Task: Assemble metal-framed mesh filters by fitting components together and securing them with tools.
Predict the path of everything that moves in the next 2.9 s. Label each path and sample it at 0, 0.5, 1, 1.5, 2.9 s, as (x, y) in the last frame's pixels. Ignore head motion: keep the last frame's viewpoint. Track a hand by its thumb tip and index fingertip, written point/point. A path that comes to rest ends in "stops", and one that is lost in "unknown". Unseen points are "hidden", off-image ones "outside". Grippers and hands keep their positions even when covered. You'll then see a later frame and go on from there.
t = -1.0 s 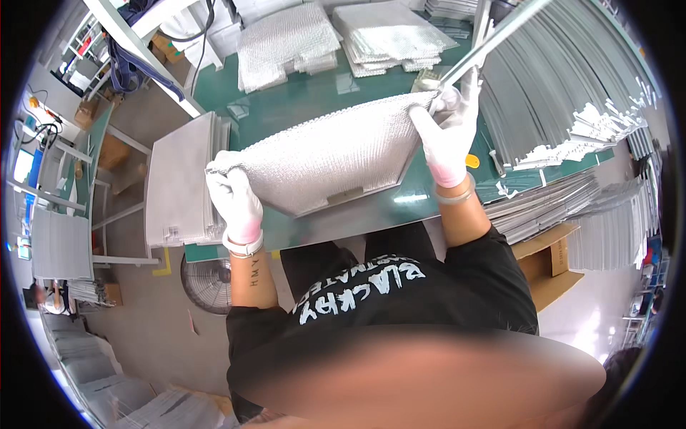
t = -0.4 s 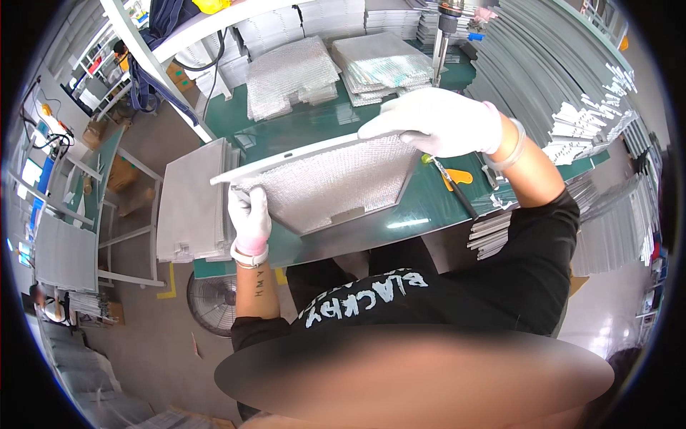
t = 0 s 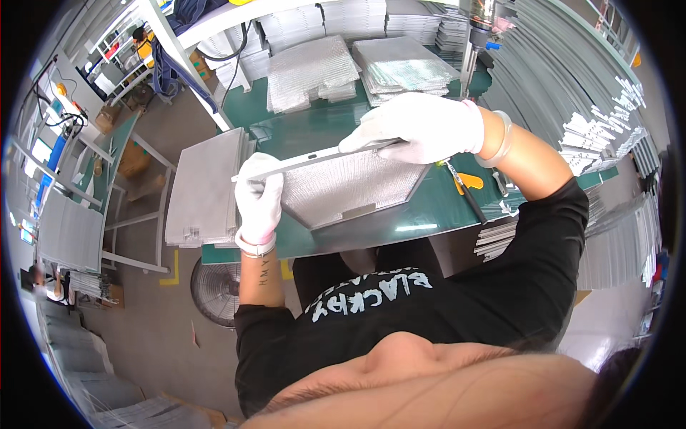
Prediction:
metal frame strip: (330, 153) (326, 140) (329, 156) (327, 152) (325, 139)
left hand: (281, 172)/(276, 169) (276, 167)/(272, 157) (275, 171)/(273, 163) (285, 176)/(278, 164) (276, 164)/(260, 149)
right hand: (386, 157)/(351, 146) (414, 136)/(363, 131) (413, 151)/(363, 143) (379, 150)/(356, 140) (367, 136)/(326, 129)

